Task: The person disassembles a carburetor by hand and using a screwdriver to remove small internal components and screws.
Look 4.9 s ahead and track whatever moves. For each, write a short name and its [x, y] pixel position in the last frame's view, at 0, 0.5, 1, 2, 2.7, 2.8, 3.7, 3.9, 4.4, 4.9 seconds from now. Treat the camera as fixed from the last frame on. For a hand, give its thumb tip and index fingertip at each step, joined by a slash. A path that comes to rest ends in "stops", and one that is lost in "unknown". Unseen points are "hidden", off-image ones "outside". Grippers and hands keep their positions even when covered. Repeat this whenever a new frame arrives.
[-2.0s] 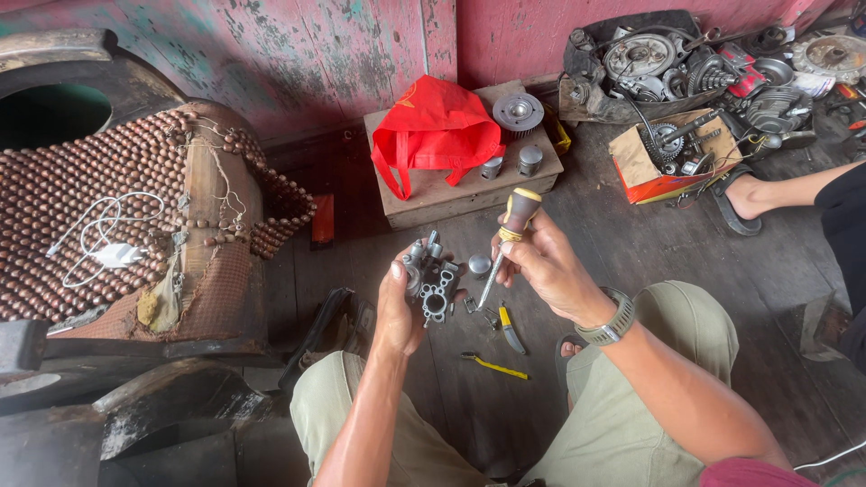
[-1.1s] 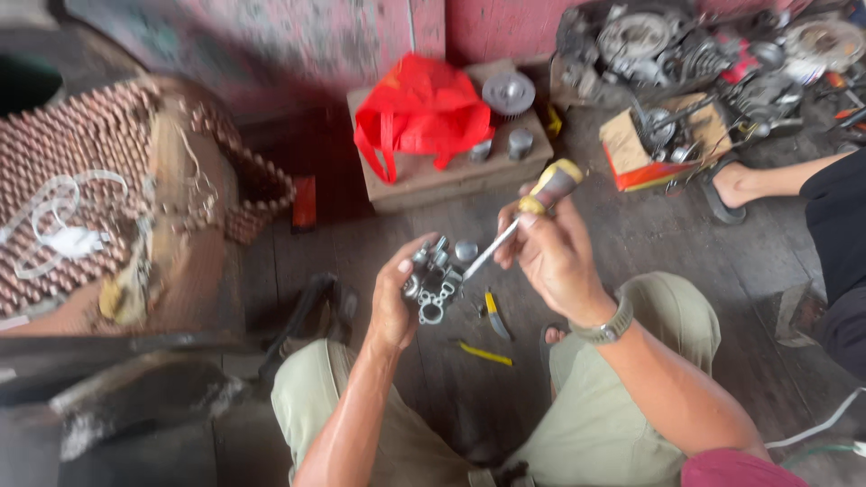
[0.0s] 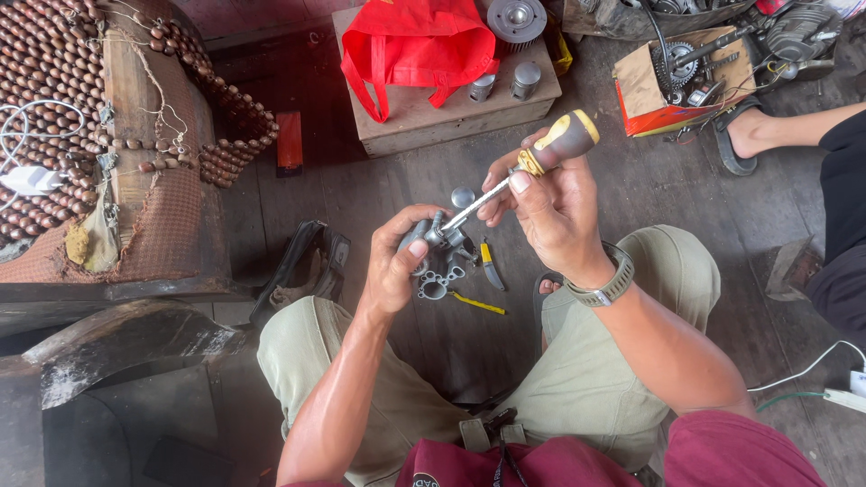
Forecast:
gray metal carburetor: [437, 256] [445, 260] [429, 272] [426, 279] [431, 287] [431, 288] [437, 289] [437, 293] [443, 286] [455, 276]
screwdriver with yellow and brown handle: [520, 172] [524, 175] [507, 201] [507, 225] [512, 227] [512, 228] [514, 226] [515, 228] [520, 226] [532, 225]
left hand: [422, 246]/[447, 216] [429, 246]/[454, 216] [418, 248]/[441, 233] [411, 239]/[443, 252] [420, 246]/[447, 257] [419, 246]/[447, 257] [424, 251]/[451, 264] [427, 250]/[454, 263] [440, 251]/[461, 257] [467, 276]/[474, 254]
right hand: [519, 177]/[525, 144] [512, 178]/[568, 107] [516, 201]/[535, 163] [542, 185]/[542, 206] [549, 182]/[547, 204] [550, 183]/[546, 204] [549, 179]/[547, 203] [547, 182]/[544, 204] [554, 177]/[555, 205] [558, 179]/[558, 194]

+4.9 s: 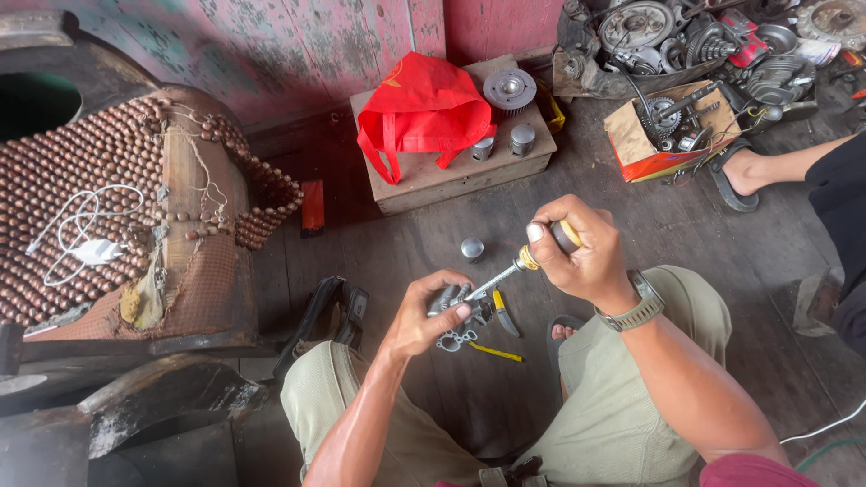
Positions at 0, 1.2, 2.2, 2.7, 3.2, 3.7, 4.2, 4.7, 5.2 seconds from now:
gray metal carburetor: [459, 315] [462, 291] [461, 291] [459, 294] [456, 294] [459, 294] stops
screwdriver with yellow and brown handle: [520, 264] [501, 242] [498, 248] [502, 248] stops
left hand: [469, 315]/[475, 295] [432, 255]/[470, 263] [446, 259]/[468, 266] [446, 263]/[468, 268] [443, 263]/[465, 269] [443, 264]/[465, 270] [445, 267]/[469, 272] stops
right hand: [538, 223]/[540, 236] [513, 200]/[521, 213] [520, 198]/[521, 225] [525, 201]/[525, 223] stops

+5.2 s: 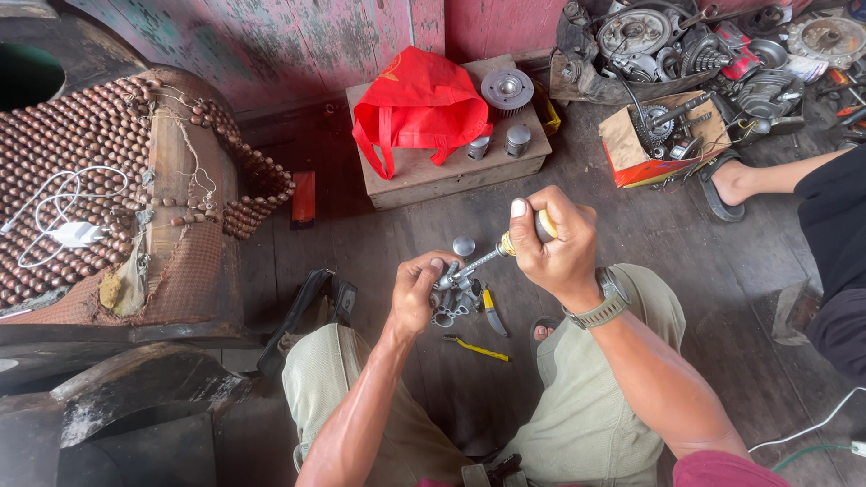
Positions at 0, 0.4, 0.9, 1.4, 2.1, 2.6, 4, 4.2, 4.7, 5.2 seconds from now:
screwdriver with yellow and brown handle: [502, 248] [501, 245] [500, 243] [503, 238] [505, 227] [542, 211] [511, 225] [503, 227] [499, 229] [507, 241]
left hand: [441, 266]/[466, 273] [442, 266]/[466, 274] [440, 266]/[464, 272] [443, 261]/[465, 267] [449, 262]/[470, 266] [444, 253]/[466, 253] [434, 260]/[462, 267] stops
right hand: [527, 201]/[526, 226] [525, 200]/[526, 220] [521, 199]/[524, 210] [514, 199]/[520, 209] [478, 232]/[475, 225] [529, 197]/[513, 192] [521, 225]/[498, 209] [506, 229]/[485, 214] [488, 235]/[483, 206] [531, 201]/[531, 201]

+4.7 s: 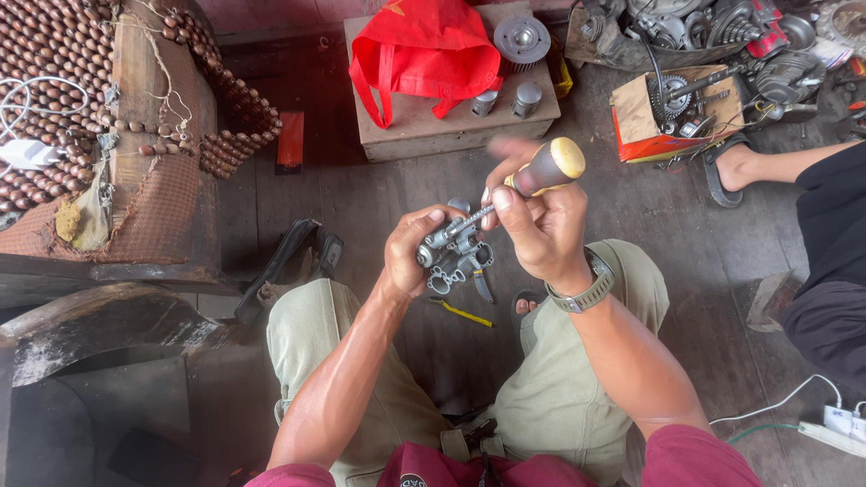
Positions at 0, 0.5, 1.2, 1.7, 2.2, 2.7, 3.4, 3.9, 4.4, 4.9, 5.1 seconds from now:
gray metal carburetor: [453, 252] [451, 255] [450, 261] [447, 262] [447, 260] [455, 263] [455, 263] [456, 267] stops
left hand: [447, 216]/[476, 226] [445, 215]/[470, 227] [442, 227]/[466, 229] [441, 226]/[466, 229] [441, 217]/[467, 228] [464, 237]/[476, 233] [459, 242]/[471, 238] [463, 242]/[477, 240] [470, 244]/[481, 242] stops
right hand: [501, 191]/[498, 158] [555, 156]/[553, 157] [561, 143]/[547, 161] [562, 144]/[547, 163] [566, 142]/[551, 161] [559, 143]/[545, 159] [558, 143]/[546, 158] [556, 144]/[542, 160] [559, 141]/[545, 164] stops

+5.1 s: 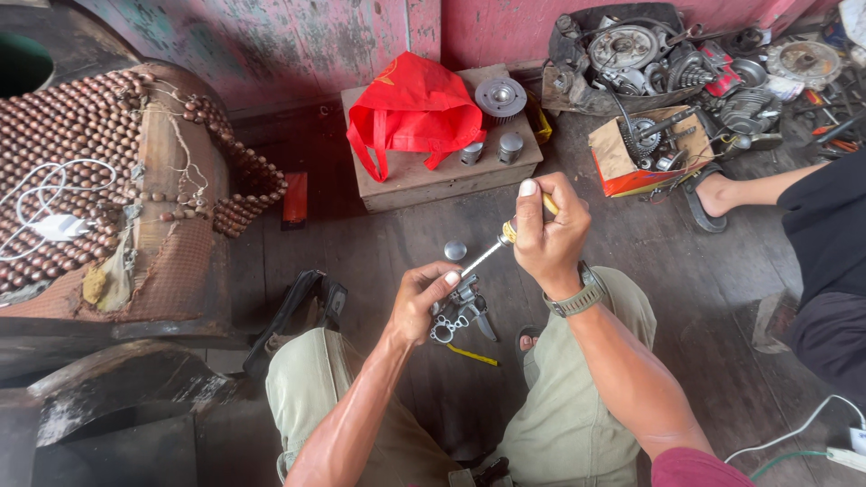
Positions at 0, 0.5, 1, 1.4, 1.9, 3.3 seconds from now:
gray metal carburetor: [456, 307] [425, 288] [385, 265] [376, 276] [375, 272] [362, 272]
screwdriver with yellow and brown handle: [505, 237] [517, 193] [437, 170] [421, 282] [431, 344] [427, 346]
small yellow-handled brush: [465, 353] [465, 353] [465, 353] [465, 353] [465, 353] [437, 333]
left hand: [463, 279]/[474, 280] [400, 253]/[426, 251] [373, 265]/[376, 233] [397, 291]/[361, 250] [399, 286]/[363, 252] [370, 286]/[340, 242]
right hand: [532, 182]/[523, 205] [567, 146]/[543, 168] [454, 176]/[463, 179] [420, 280]/[429, 277] [429, 357]/[435, 348] [442, 336]/[452, 326]

